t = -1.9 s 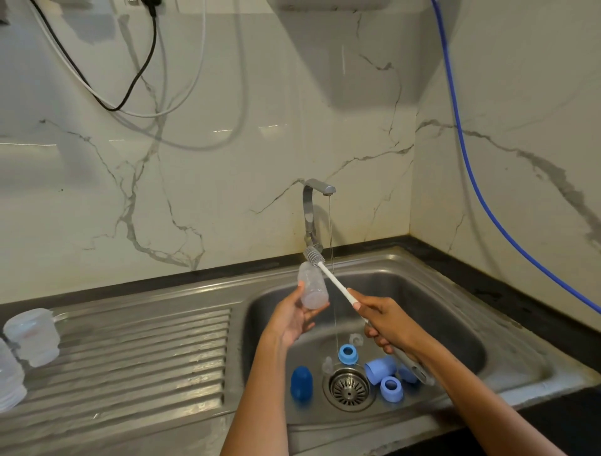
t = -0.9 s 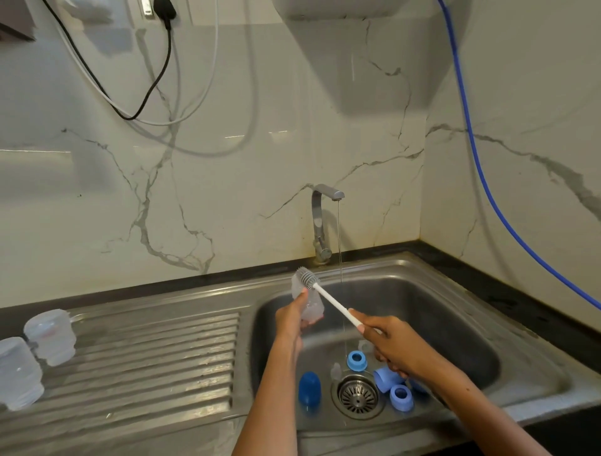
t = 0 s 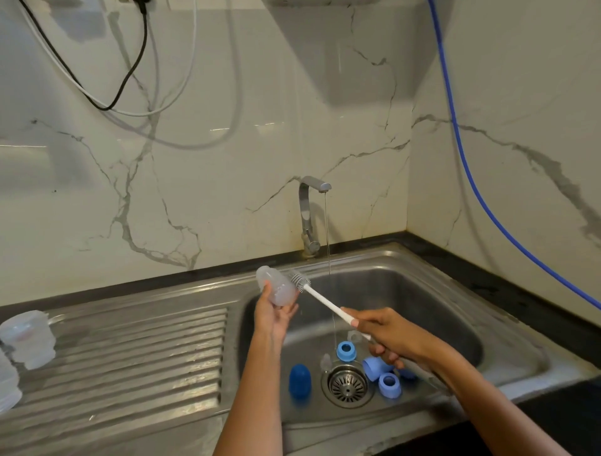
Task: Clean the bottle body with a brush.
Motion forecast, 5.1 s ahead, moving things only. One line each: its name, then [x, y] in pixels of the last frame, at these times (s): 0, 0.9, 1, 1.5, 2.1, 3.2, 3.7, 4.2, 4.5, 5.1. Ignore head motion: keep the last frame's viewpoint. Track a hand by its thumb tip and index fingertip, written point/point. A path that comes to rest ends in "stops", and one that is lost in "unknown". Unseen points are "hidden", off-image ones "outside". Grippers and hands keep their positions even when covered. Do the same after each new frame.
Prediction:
clear baby bottle body: [278, 286] [298, 292] [299, 290] [287, 284] [272, 289] [289, 297] [284, 303] [308, 295] [298, 304] [295, 295]
white bottle brush with grey bristles: [355, 323] [350, 313] [355, 314] [355, 315] [358, 329] [388, 318] [395, 332] [365, 329] [356, 333] [348, 324]
left hand: [274, 282]/[277, 287] [311, 287]/[304, 290] [305, 283]/[300, 289] [281, 279]/[286, 283] [266, 284]/[273, 288] [279, 286]/[275, 300] [272, 287]/[267, 306] [294, 287]/[296, 284] [297, 280]/[302, 286] [292, 280]/[302, 288]
right hand: [351, 316]/[337, 303] [351, 308]/[339, 293] [353, 309]/[342, 294] [353, 309]/[340, 294] [356, 321]/[341, 314] [389, 316]/[374, 308] [396, 331]/[380, 328] [366, 326]/[350, 318] [358, 332]/[343, 324] [351, 323]/[339, 312]

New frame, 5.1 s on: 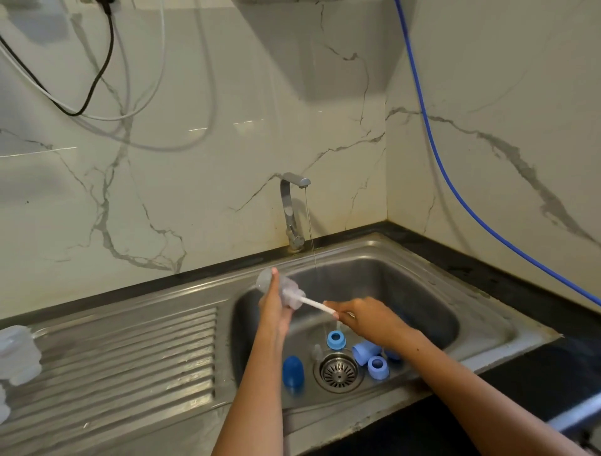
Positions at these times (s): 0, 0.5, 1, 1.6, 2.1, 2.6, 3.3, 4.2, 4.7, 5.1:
clear baby bottle body: [282, 289] [282, 289] [280, 281] [274, 292] [274, 284] [281, 284] [268, 287] [286, 287] [281, 293] [276, 281]
white bottle brush with grey bristles: [333, 311] [335, 315] [334, 310] [336, 312] [354, 316] [332, 311] [338, 308] [341, 307] [360, 318] [349, 311]
left hand: [277, 274]/[288, 281] [277, 274]/[283, 279] [279, 274]/[281, 279] [273, 280]/[271, 287] [267, 271]/[268, 278] [276, 274]/[280, 280] [268, 272]/[267, 279] [287, 274]/[285, 278] [276, 277]/[282, 284] [277, 270]/[272, 270]
right hand: [337, 310]/[324, 301] [334, 314]/[322, 304] [334, 309]/[323, 298] [338, 312]/[321, 299] [350, 315]/[334, 310] [332, 309]/[317, 297] [338, 306]/[324, 287] [340, 304]/[328, 290] [354, 314]/[340, 311] [349, 308]/[335, 303]

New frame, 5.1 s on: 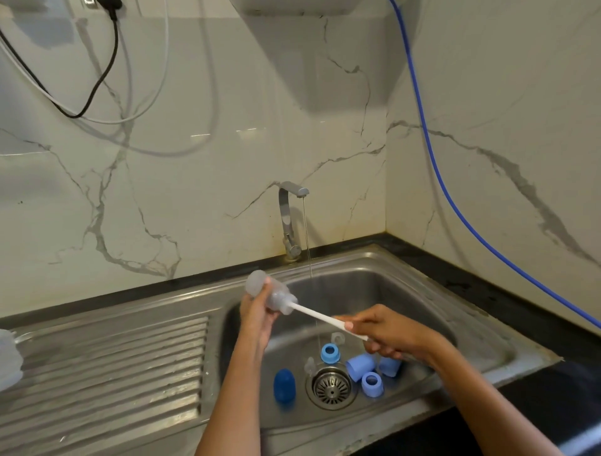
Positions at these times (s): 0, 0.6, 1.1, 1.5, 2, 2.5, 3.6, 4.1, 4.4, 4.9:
clear baby bottle body: [271, 292] [246, 297] [308, 295] [317, 287] [308, 281] [307, 268] [306, 274] [305, 279] [304, 282] [304, 287]
white bottle brush with grey bristles: [346, 326] [365, 324] [374, 305] [378, 300] [376, 303] [375, 305] [374, 308] stops
left hand: [272, 282]/[267, 281] [242, 286]/[243, 286] [317, 291]/[303, 284] [323, 282]/[309, 273] [306, 275]/[305, 281] [300, 264]/[300, 272] [283, 271]/[310, 271] unknown
right hand: [345, 324]/[331, 318] [363, 318]/[362, 333] [376, 300]/[370, 304] [381, 296]/[375, 302] [376, 301]/[374, 310] [375, 301]/[373, 310] [374, 305]/[372, 311] [372, 308]/[373, 319] [372, 308]/[384, 324] [374, 309]/[383, 327]

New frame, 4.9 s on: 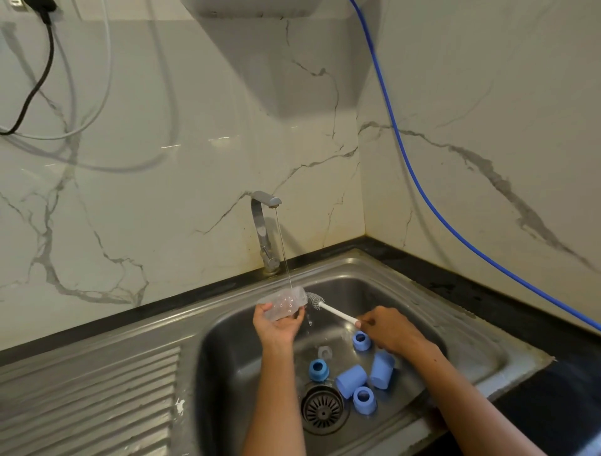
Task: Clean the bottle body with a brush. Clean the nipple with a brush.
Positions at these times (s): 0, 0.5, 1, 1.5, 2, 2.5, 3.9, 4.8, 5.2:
clear baby bottle body: [283, 303] [302, 292] [287, 284] [292, 288] [244, 322] [245, 338] [31, 407] outside outside
white bottle brush with grey bristles: [359, 323] [358, 328] [361, 328] [353, 330] [316, 339] [313, 346] [235, 360] [204, 380] [202, 382]
left hand: [277, 301]/[280, 298] [311, 292]/[290, 277] [279, 280]/[292, 281] [292, 283]/[281, 285] [246, 321]/[218, 311] [250, 348]/[227, 330] [14, 423]/outside outside outside
right hand: [357, 321]/[368, 340] [357, 326]/[370, 340] [358, 327]/[365, 340] [350, 330]/[357, 341] [310, 336]/[309, 332] [308, 342]/[308, 340] [233, 366]/[238, 368] [201, 384]/[199, 397] [198, 385]/[197, 400]

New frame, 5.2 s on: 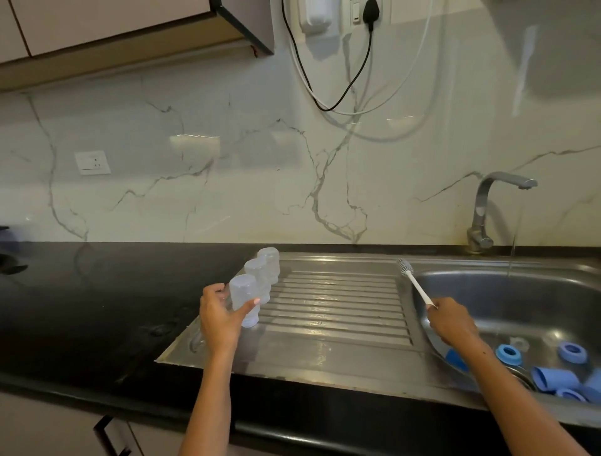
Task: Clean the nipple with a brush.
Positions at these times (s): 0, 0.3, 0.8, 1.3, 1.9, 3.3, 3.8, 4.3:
white bottle brush with grey bristles: [432, 306] [459, 305] [572, 325] [572, 330] [563, 321] [548, 318] [555, 324] [560, 318]
clear silicone bottle nipple: [496, 357] [496, 357] [496, 357] [491, 332] [485, 302] [450, 267] [454, 259] [458, 261]
left hand: [260, 298]/[226, 286] [298, 297]/[274, 285] [473, 304]/[456, 289] [489, 352]/[491, 343] [470, 297]/[476, 307] [450, 267]/[453, 268] [450, 260]/[456, 260] [454, 264]/[458, 262]
right hand: [429, 306]/[426, 316] [458, 303]/[456, 313] [571, 323]/[569, 328] [573, 326]/[570, 328] [572, 322]/[549, 318] [547, 315]/[528, 309] [548, 311]/[526, 315] [559, 312]/[543, 312]

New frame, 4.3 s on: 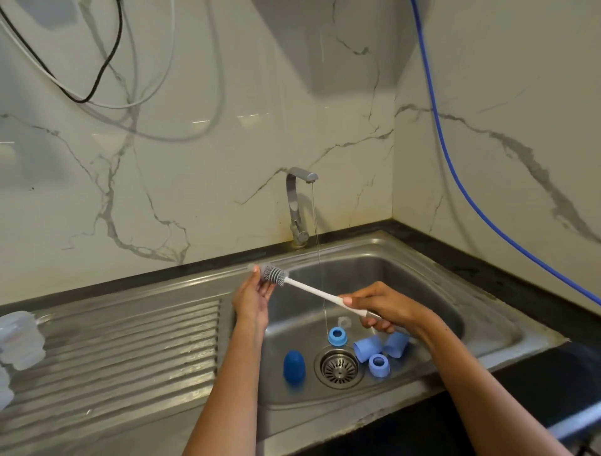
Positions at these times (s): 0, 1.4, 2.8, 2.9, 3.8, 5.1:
white bottle brush with grey bristles: [346, 304] [323, 298] [331, 303] [327, 301] [332, 308] [372, 288]
clear silicone bottle nipple: [260, 270] [263, 272] [263, 268] [268, 270] [271, 283] [298, 286]
left hand: [263, 271]/[266, 268] [267, 277]/[259, 274] [263, 277]/[262, 273] [270, 279]/[270, 275] [279, 288]/[276, 281] [297, 283]/[295, 277]
right hand: [343, 299]/[334, 302] [322, 296]/[312, 288] [327, 298]/[317, 299] [325, 298]/[315, 296] [329, 303]/[323, 310] [372, 290]/[376, 305]

